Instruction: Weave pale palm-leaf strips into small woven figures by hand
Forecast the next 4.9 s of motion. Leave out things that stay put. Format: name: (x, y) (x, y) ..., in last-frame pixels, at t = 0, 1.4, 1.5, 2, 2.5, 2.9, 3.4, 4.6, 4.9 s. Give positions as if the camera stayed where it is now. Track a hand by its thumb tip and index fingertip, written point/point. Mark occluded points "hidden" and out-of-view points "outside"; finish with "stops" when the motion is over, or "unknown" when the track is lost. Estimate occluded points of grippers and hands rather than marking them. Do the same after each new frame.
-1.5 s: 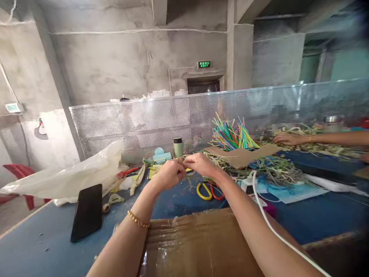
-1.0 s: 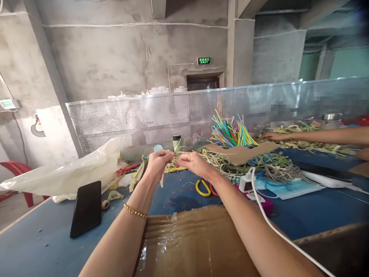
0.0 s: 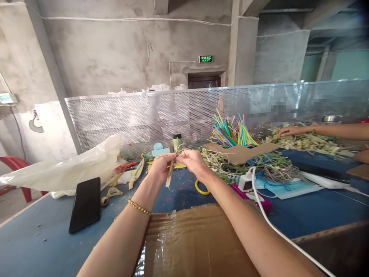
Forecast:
pale palm-leaf woven figure: (172, 165) (172, 173) (172, 172) (171, 173) (169, 182) (169, 184) (169, 188) (172, 187) (173, 183)
left hand: (177, 155)/(175, 155) (187, 156)/(183, 157) (187, 155)/(183, 157) (181, 156)/(178, 161) (175, 172)/(177, 174) (174, 176)/(178, 180) (178, 180)/(179, 183) (183, 177)/(182, 178) (184, 174)/(181, 176)
right hand: (173, 158)/(179, 160) (182, 146)/(185, 158) (183, 146)/(186, 157) (179, 156)/(182, 163) (176, 161)/(184, 167) (179, 161)/(184, 167) (178, 163)/(185, 170) (184, 161)/(181, 160) (184, 163)/(184, 167)

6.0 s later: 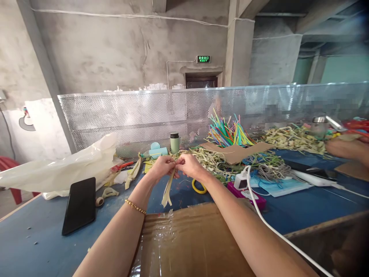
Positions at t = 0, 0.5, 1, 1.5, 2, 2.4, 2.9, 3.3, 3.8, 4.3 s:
pale palm-leaf woven figure: (171, 178) (177, 174) (175, 172) (180, 168) (175, 173) (174, 172) (174, 169) (174, 169) (177, 169) (175, 152)
left hand: (178, 164)/(177, 166) (178, 158)/(180, 158) (176, 155)/(178, 157) (176, 154)/(177, 157) (174, 156)/(176, 158) (179, 155)/(178, 158) (180, 153)/(177, 156) (177, 152)/(175, 154) (178, 151)/(175, 153) (173, 149)/(171, 151)
right hand: (177, 167)/(177, 165) (178, 161)/(177, 165) (176, 157)/(176, 156) (178, 156)/(178, 156) (175, 159)/(177, 160) (178, 159)/(181, 159) (178, 154)/(181, 157) (177, 153)/(179, 157) (178, 157)/(179, 158) (181, 155)/(184, 156)

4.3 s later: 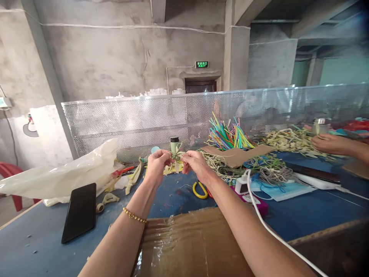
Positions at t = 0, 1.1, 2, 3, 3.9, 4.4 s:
pale palm-leaf woven figure: (175, 157) (179, 166) (175, 176) (170, 175) (172, 177) (169, 179)
left hand: (172, 154)/(170, 155) (179, 157)/(178, 160) (180, 165)/(178, 168) (183, 173)/(181, 176) (180, 166)/(175, 168) (178, 167)/(175, 171)

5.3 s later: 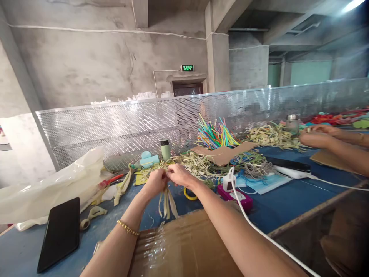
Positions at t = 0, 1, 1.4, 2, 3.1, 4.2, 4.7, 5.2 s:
pale palm-leaf woven figure: (167, 192) (161, 183) (164, 183) (161, 184) (165, 180) (163, 178) stops
left hand: (165, 178)/(166, 180) (167, 171)/(164, 174) (167, 166)/(164, 173) (164, 171)/(164, 168) (162, 169)/(163, 170) (168, 169)/(162, 164) (169, 167)/(167, 165) (167, 166)/(166, 166)
right hand: (167, 174)/(169, 178) (168, 168)/(167, 171) (163, 170)/(164, 172) (166, 169)/(166, 171) (166, 169)/(165, 172) (168, 166)/(169, 168) (165, 163)/(167, 167) (165, 164)/(167, 168)

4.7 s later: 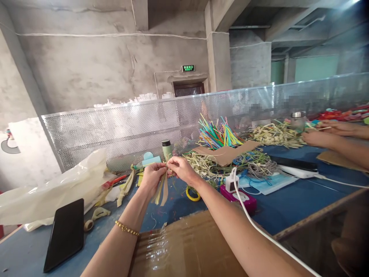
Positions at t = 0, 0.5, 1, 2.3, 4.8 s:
pale palm-leaf woven figure: (164, 180) (164, 180) (160, 176) (164, 183) (159, 174)
left hand: (170, 168)/(168, 166) (168, 167)/(167, 167) (161, 167)/(160, 168) (169, 171)/(171, 174) (165, 175)/(163, 177)
right hand: (167, 165)/(168, 168) (167, 165)/(168, 169) (171, 165)/(172, 168) (165, 162)/(169, 166) (190, 177)/(192, 180)

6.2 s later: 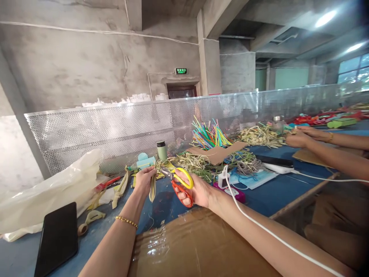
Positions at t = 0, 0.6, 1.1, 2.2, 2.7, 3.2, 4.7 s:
scissors with yellow and red handles: (175, 180) (175, 180) (179, 184) (175, 186) (174, 185) (173, 184) (160, 211)
right hand: (175, 170)/(175, 184) (171, 172)/(175, 184) (178, 180)/(182, 190) (173, 179)/(178, 193) (169, 178)/(176, 189) (167, 183)/(176, 187) (156, 170)/(155, 172)

